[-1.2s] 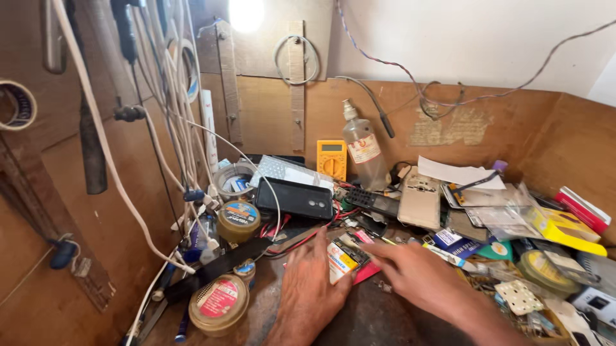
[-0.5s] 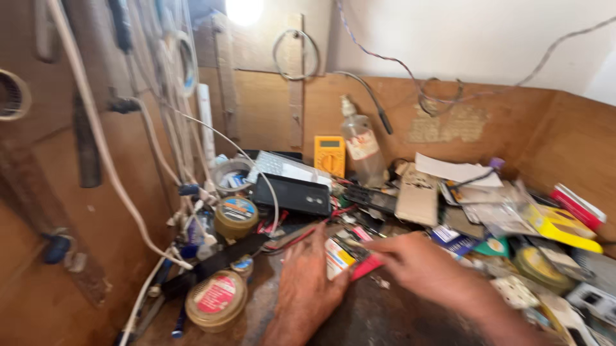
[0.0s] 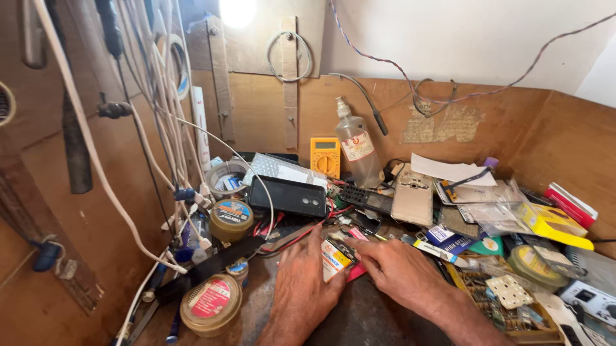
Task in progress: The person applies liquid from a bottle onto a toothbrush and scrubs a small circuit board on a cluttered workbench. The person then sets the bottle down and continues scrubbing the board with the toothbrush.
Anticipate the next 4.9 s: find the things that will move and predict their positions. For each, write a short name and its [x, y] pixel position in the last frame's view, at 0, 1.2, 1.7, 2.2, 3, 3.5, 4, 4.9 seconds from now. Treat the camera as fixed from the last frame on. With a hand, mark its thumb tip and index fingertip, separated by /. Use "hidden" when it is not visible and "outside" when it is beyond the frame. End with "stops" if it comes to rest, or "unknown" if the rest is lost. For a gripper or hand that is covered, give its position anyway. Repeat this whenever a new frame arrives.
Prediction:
toothbrush: [345, 242] [368, 254] [396, 253] [372, 241] [370, 253] [362, 250] [341, 240] [355, 246]
right hand: [363, 259]/[349, 244] [382, 268]/[373, 252] [391, 267]/[383, 251] [387, 265]/[381, 248] [385, 269]/[377, 249] [360, 259]/[346, 242] [362, 256]/[351, 241] [366, 260]/[355, 244]

